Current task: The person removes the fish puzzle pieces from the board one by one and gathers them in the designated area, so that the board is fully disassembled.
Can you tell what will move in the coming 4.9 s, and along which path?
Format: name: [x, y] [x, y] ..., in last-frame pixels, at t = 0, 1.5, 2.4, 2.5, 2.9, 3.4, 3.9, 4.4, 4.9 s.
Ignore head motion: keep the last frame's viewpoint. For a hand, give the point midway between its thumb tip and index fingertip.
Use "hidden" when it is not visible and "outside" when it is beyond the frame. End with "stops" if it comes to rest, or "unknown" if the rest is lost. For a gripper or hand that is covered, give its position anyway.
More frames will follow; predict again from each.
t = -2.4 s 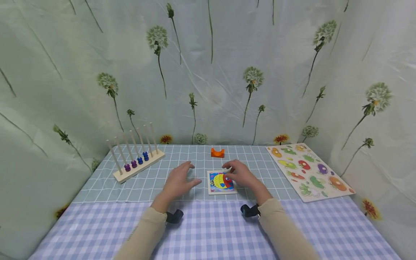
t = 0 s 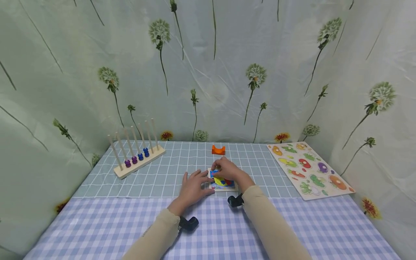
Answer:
blue corner puzzle piece with yellow tip: [214, 173] [214, 173] [214, 173] [214, 173] [214, 173] [214, 173] [215, 173] [215, 172] [228, 162]
right hand: [210, 174] [211, 174] [212, 174] [212, 174] [211, 174] [211, 174] [212, 173] [214, 171] [229, 161]

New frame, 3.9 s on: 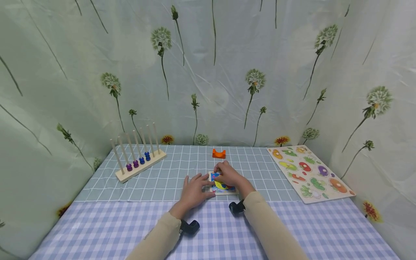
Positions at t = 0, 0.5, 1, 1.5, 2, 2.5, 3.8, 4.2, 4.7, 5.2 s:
blue corner puzzle piece with yellow tip: [216, 176] [216, 175] [228, 166] [240, 168] stops
right hand: [213, 177] [214, 174] [230, 164] [240, 167] [241, 168] [241, 169] [216, 178] stops

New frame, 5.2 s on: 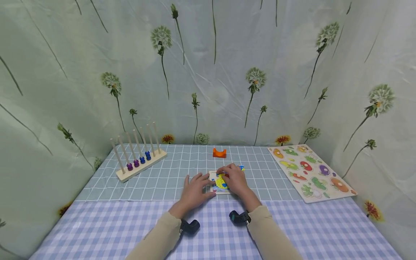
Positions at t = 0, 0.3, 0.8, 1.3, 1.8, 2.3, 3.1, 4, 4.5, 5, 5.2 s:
blue, yellow and red edge puzzle piece: [222, 176] [222, 173] [224, 172] [233, 164] [248, 163] [254, 167] stops
right hand: [218, 176] [220, 173] [222, 172] [235, 163] [249, 161] [256, 165] [256, 167] [250, 165] [236, 170] [227, 177] [226, 178]

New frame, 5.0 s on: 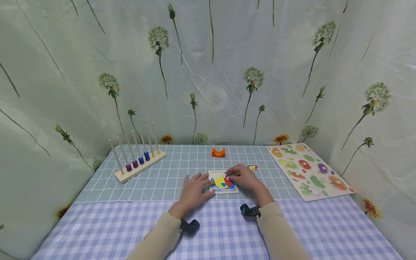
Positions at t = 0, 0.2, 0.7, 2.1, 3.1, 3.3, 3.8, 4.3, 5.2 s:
blue and red fish-eye puzzle piece: [228, 177] [228, 176] [229, 175] [231, 171] [250, 160] [255, 160] [263, 164] [265, 166] [266, 167]
right hand: [226, 177] [225, 177] [225, 178] [227, 172] [248, 159] [253, 159] [261, 163] [264, 165] [264, 168]

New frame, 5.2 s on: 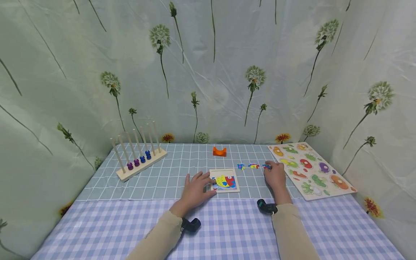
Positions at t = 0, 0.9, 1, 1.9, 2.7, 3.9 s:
right hand: [266, 167] [264, 163] [261, 161] [225, 170] [215, 182] [216, 180]

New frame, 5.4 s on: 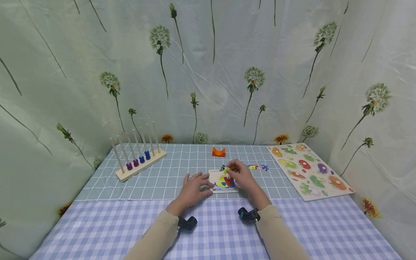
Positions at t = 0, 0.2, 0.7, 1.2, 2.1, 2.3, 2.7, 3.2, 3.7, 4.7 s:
yellow and blue fish-tail puzzle piece: [225, 170] [231, 167] [242, 167] [242, 173] [242, 174] [242, 174] [241, 175] hidden hidden hidden
right hand: [225, 169] [231, 166] [242, 165] [241, 173] [242, 176] [242, 175] [241, 173] [233, 174] [221, 179] [220, 180]

